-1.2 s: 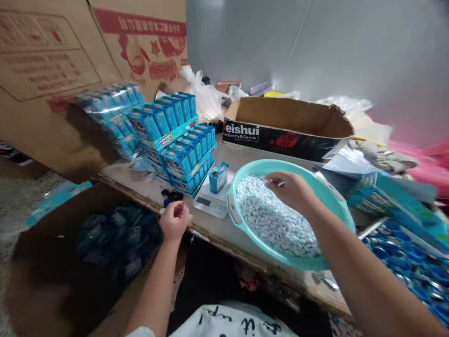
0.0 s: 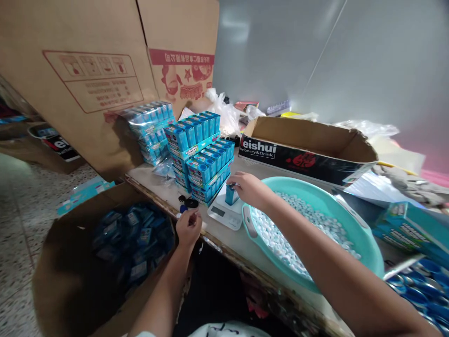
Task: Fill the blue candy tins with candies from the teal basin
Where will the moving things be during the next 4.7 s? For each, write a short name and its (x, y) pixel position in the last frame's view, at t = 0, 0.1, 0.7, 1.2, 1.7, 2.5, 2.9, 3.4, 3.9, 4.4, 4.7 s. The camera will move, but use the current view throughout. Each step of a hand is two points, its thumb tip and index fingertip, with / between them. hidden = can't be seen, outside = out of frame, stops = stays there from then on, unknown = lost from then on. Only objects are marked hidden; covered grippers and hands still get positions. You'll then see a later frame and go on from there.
left hand: (198, 214)/(198, 210) (198, 214)/(198, 211) (197, 215)/(199, 213) (199, 218)/(201, 216) (197, 215)/(198, 213) (199, 213)/(197, 212) (199, 213)/(197, 211) (220, 209)/(219, 207) unknown
right hand: (238, 187)/(227, 187) (239, 186)/(229, 186) (234, 185)/(227, 184) (236, 184)/(230, 183) (235, 189)/(228, 187) (228, 189)/(226, 181) (237, 185)/(233, 175) (266, 206)/(265, 203) (288, 196)/(289, 195) (279, 206)/(280, 200) (282, 205)/(280, 203)

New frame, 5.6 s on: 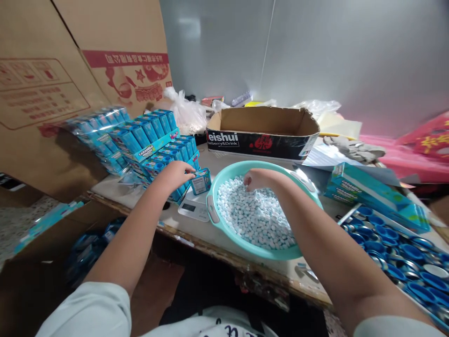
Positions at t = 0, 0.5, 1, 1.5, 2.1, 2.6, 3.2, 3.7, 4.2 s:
left hand: (193, 175)/(195, 174) (198, 169)/(198, 172) (246, 213)/(242, 213) (254, 213)/(253, 216) (193, 175)/(195, 175) (197, 172)/(197, 167) (272, 227)/(267, 210) (259, 218)/(259, 220) (197, 171)/(199, 168)
right hand: (244, 189)/(245, 186) (243, 186)/(245, 184) (246, 194)/(242, 192) (249, 184)/(247, 184) (248, 188)/(246, 185) (255, 187)/(245, 183) (244, 193)/(247, 189) (250, 195)/(246, 193) (247, 194)/(245, 192)

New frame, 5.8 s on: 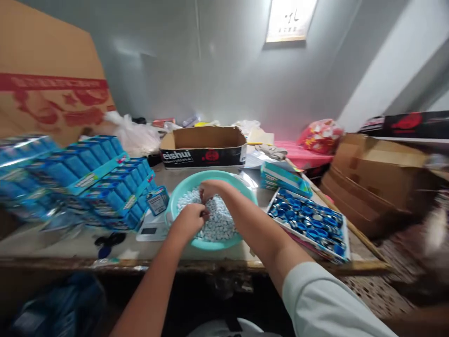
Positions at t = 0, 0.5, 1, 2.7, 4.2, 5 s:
left hand: (207, 216)/(211, 216) (154, 192)/(156, 192) (149, 198)/(154, 194) (212, 219)/(215, 220) (151, 194)/(153, 194) (211, 220)/(207, 214)
right hand: (200, 204)/(202, 201) (200, 199)/(200, 197) (198, 198)/(196, 194) unknown

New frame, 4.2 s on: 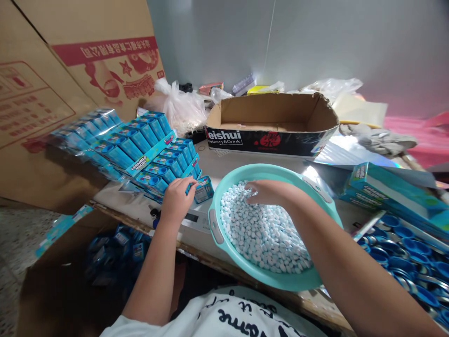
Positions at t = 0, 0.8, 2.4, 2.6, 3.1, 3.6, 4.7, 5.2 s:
teal cardboard display tray: (396, 197) (396, 197) (396, 197) (396, 197) (402, 197) (369, 142) (160, 159) (160, 159)
left hand: (196, 185)/(198, 184) (263, 235)/(256, 222) (269, 267)/(273, 254) (266, 257)/(272, 257) (272, 268)/(275, 250) (260, 252)/(263, 237) (173, 239)/(173, 233) unknown
right hand: (248, 200)/(245, 189) (249, 203)/(247, 196) (244, 208)/(245, 192) (250, 209)/(245, 201) (352, 180)/(356, 191) (373, 158)/(371, 153) (283, 173)/(279, 155) (424, 259)/(413, 252)

